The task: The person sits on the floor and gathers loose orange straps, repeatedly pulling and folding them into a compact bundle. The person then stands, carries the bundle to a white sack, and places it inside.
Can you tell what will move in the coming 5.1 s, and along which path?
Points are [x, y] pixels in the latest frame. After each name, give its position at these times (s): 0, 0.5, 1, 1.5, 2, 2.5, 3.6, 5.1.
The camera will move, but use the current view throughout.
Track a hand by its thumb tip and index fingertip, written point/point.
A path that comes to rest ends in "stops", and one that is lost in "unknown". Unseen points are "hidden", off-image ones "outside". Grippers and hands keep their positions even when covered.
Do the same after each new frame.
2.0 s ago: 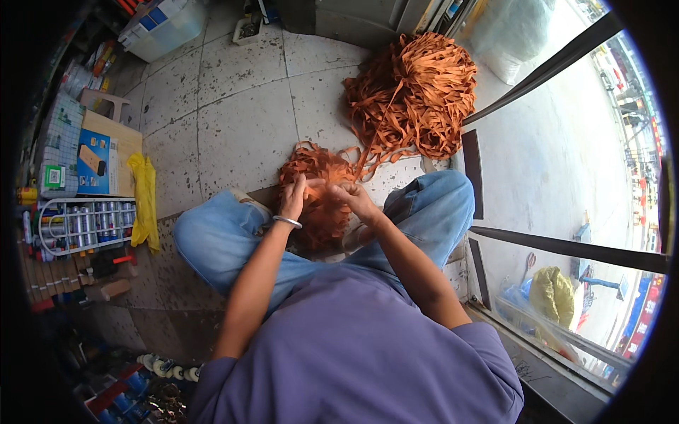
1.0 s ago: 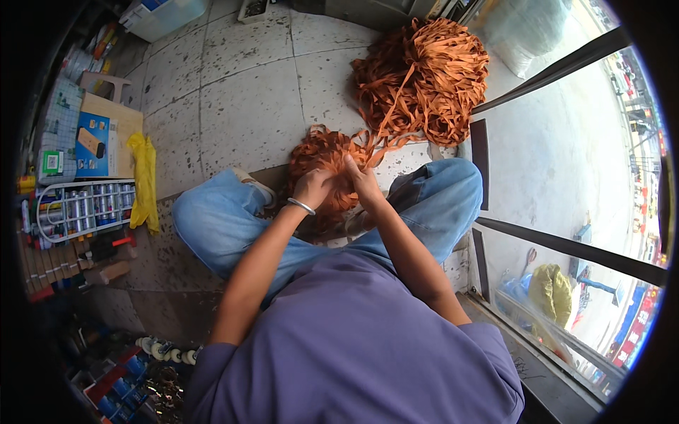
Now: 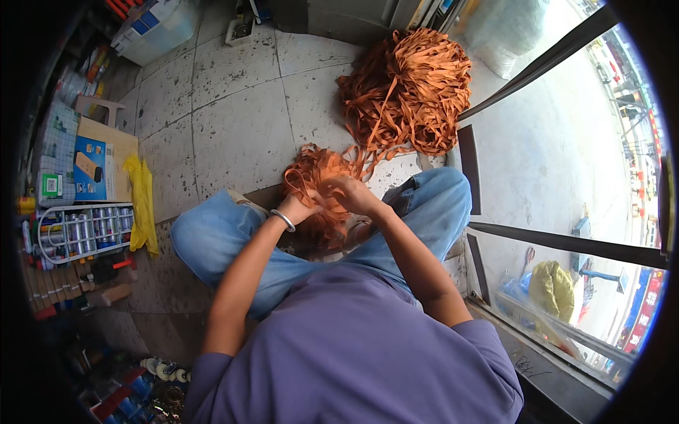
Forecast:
small orange strap bundle: [320, 194] [323, 189] [319, 192] [319, 192] [322, 204] [338, 184] [313, 130] [340, 145]
large orange strap bundle: [422, 68] [422, 68] [422, 68] [422, 68] [422, 68] [422, 68] [481, 95] [412, 100]
left hand: [320, 209]/[320, 205] [311, 192]/[308, 192] [308, 192]/[309, 189] [304, 193]/[299, 192] [269, 167]/[279, 180] [320, 204]/[322, 177] [285, 154]/[281, 166] [354, 174]/[347, 174]
right hand: [330, 197]/[324, 189] [318, 205]/[320, 202] [322, 193]/[324, 188] [338, 188]/[342, 196] [309, 220]/[319, 224] [308, 193]/[315, 189] [519, 92]/[540, 83] [430, 151]/[428, 130]

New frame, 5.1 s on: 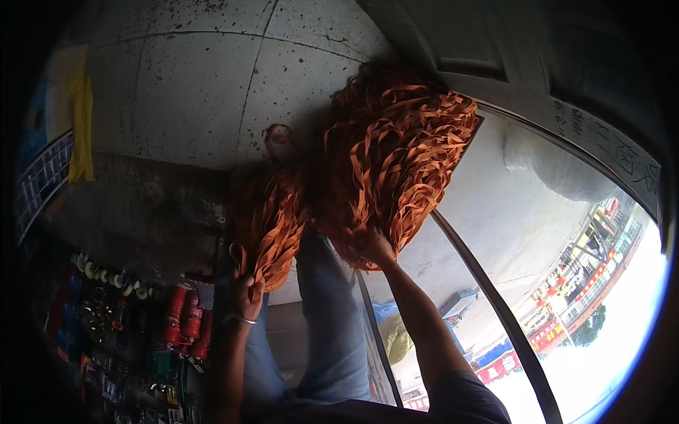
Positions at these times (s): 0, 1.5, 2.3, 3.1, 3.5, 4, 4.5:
small orange strap bundle: [267, 226] [562, 332] [582, 283] [603, 264] [621, 244] [650, 161] [624, 209]
large orange strap bundle: [382, 185] [533, 343] [588, 310] hidden hidden hidden hidden
white woven sack: [557, 164] [557, 164] [557, 164] [574, 133] [544, 108] [532, 144] [553, 109]
left hand: [262, 281]/[256, 282] [571, 327]/[572, 327] [585, 303]/[580, 304] [635, 208]/[634, 202] [611, 154]/[601, 153] [621, 170]/[618, 160] [629, 166]/[617, 170]
right hand: [355, 245]/[373, 217] [532, 368]/[531, 364] [573, 304]/[582, 291] [611, 292]/[611, 280] [642, 282]/[643, 273] unknown

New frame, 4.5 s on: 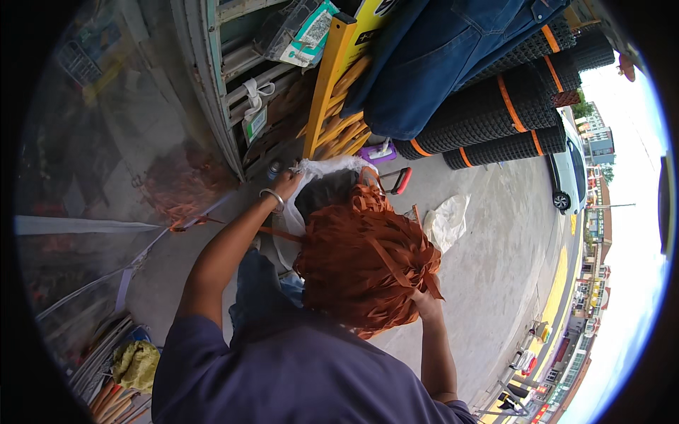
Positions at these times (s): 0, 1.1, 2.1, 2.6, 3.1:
small orange strap bundle: [366, 265] [337, 247] [336, 223] [315, 238] [321, 261]
white woven sack: [313, 196] [297, 240] [312, 238] [295, 223] [297, 236]
left hand: [303, 171]/[295, 186] [319, 297]/[311, 297] [313, 295]/[319, 291] [304, 277]/[303, 271] [248, 230]/[254, 220]
right hand: [406, 286]/[410, 264] [284, 260]/[284, 256] [293, 252]/[291, 245] [269, 248]/[269, 244] [356, 220]/[358, 213]

